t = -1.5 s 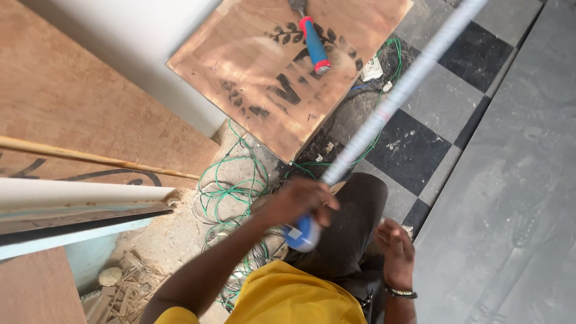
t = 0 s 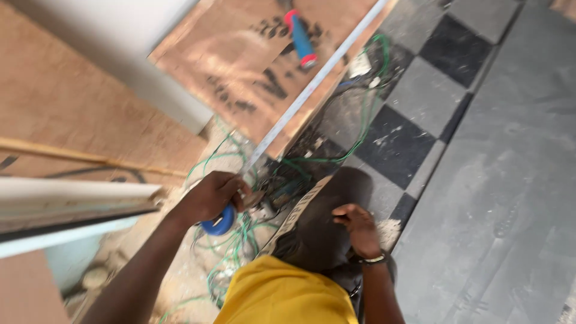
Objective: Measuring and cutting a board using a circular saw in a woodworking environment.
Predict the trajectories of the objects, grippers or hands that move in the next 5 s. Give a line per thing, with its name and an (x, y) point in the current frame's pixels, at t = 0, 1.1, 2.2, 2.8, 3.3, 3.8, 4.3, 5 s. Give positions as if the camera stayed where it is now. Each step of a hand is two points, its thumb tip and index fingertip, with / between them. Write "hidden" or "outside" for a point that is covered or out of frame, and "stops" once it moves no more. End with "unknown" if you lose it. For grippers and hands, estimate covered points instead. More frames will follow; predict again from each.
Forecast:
blue tape measure: (218, 220) (222, 224) (160, 151) (222, 185) (335, 260) (376, 219) (378, 203) (373, 206)
left hand: (240, 181)/(246, 198) (241, 183)/(243, 201) (155, 121)/(151, 122) (217, 146)/(238, 153) (332, 221)/(343, 234) (303, 184)/(307, 187) (166, 56)/(155, 56) (167, 44)/(165, 37)
right hand: (353, 210)/(342, 210) (356, 208)/(344, 213) (355, 206)/(343, 211) (344, 199)/(335, 196) (329, 206)/(318, 215) (342, 182)/(346, 195) (333, 173)/(345, 188) (331, 174)/(340, 192)

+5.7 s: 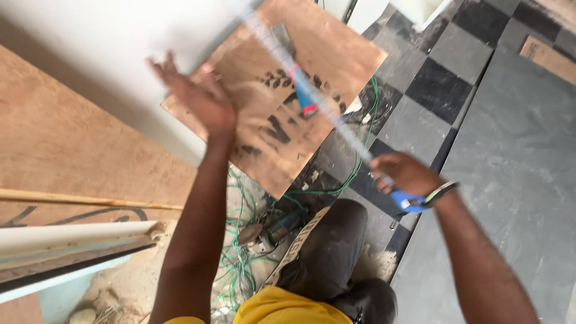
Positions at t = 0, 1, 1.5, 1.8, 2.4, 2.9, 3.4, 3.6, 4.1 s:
blue tape measure: (409, 201) (451, 106) (451, 108) (450, 111) (456, 107) (467, 108) (458, 103) (455, 106) (453, 108)
left hand: (209, 63)/(174, 53) (286, 76)/(264, 56) (286, 76)/(265, 55) (286, 76)/(264, 53) (285, 78)/(264, 58) stops
right hand: (376, 163)/(375, 175) (411, 83)/(420, 98) (411, 85)/(420, 101) (410, 85)/(418, 103) (417, 81)/(425, 97) (429, 84)/(434, 99) (419, 79)/(428, 95) (419, 81)/(426, 95) (417, 85)/(425, 100)

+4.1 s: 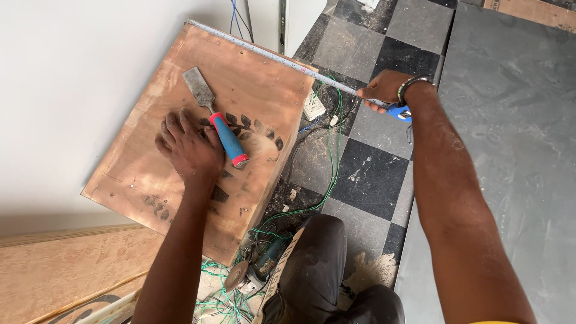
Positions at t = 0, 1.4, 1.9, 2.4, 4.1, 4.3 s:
blue tape measure: (400, 112) outside outside outside outside outside
large gray laminate sheet: (508, 157) (508, 157) (508, 157) outside outside outside
left hand: (209, 129)/(180, 112) outside outside outside outside outside
right hand: (357, 95)/(370, 109) outside outside outside unknown

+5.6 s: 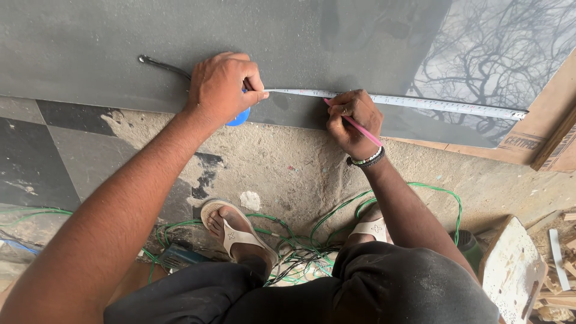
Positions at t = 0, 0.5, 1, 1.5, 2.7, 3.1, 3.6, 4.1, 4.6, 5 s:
blue tape measure: (235, 112) (236, 114) (248, 107) hidden (181, 65) (199, 15) outside outside outside outside
large gray laminate sheet: (275, 54) (275, 54) (275, 54) outside outside outside stops
pink pencil: (354, 123) (380, 129) outside (477, 166) (457, 185) (555, 152) (564, 153) outside outside outside
narrow plywood plank with printed edge: (560, 144) (560, 144) (560, 144) (560, 144) (560, 144) outside outside outside stops
left hand: (265, 94)/(250, 93) (266, 95)/(251, 94) (274, 78)/(268, 75) outside (218, 22)/(217, 32) outside outside outside outside outside
right hand: (335, 108)/(338, 113) (362, 120)/(361, 125) outside (478, 153)/(491, 152) (451, 171)/(450, 175) (552, 134)/outside (546, 133)/outside outside outside outside

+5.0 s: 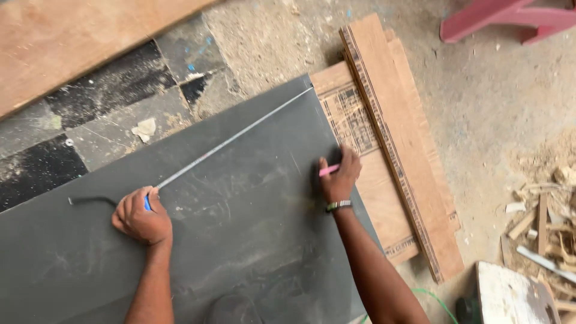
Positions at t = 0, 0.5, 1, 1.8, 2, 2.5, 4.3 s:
blue tape measure: (146, 202) (145, 195) (140, 188) (131, 183) (131, 182) (132, 183) hidden
pink pencil: (330, 169) (344, 155) (342, 160) (205, 157) (201, 158) (198, 159) hidden
left hand: (152, 188)/(150, 192) (153, 182)/(152, 185) (147, 173)/(143, 173) (143, 173)/(138, 171) (144, 173)/(139, 172) (144, 174)/(140, 172) outside
right hand: (318, 162)/(337, 146) (332, 142)/(342, 147) (331, 143)/(341, 142) (188, 154)/(190, 155) (187, 157)/(190, 157) (185, 157)/(186, 158) unknown

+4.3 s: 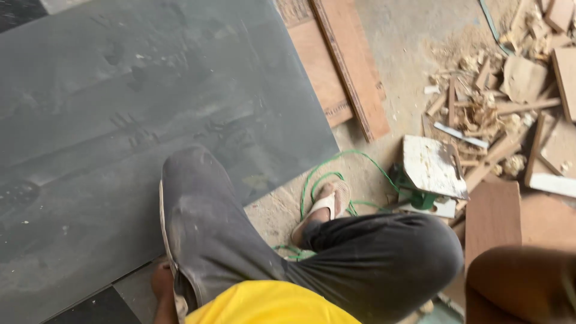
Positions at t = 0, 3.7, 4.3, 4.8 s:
large gray laminate sheet: (144, 117) (174, 95) (162, 122) (165, 126)
left hand: (171, 260)/(171, 259) (145, 242)/(149, 244) (156, 233)/(159, 234) (153, 235)/(156, 235)
right hand: (538, 23)/(532, 10) (355, 114)/(356, 119) (334, 101)/(347, 90) (337, 99)/(349, 97)

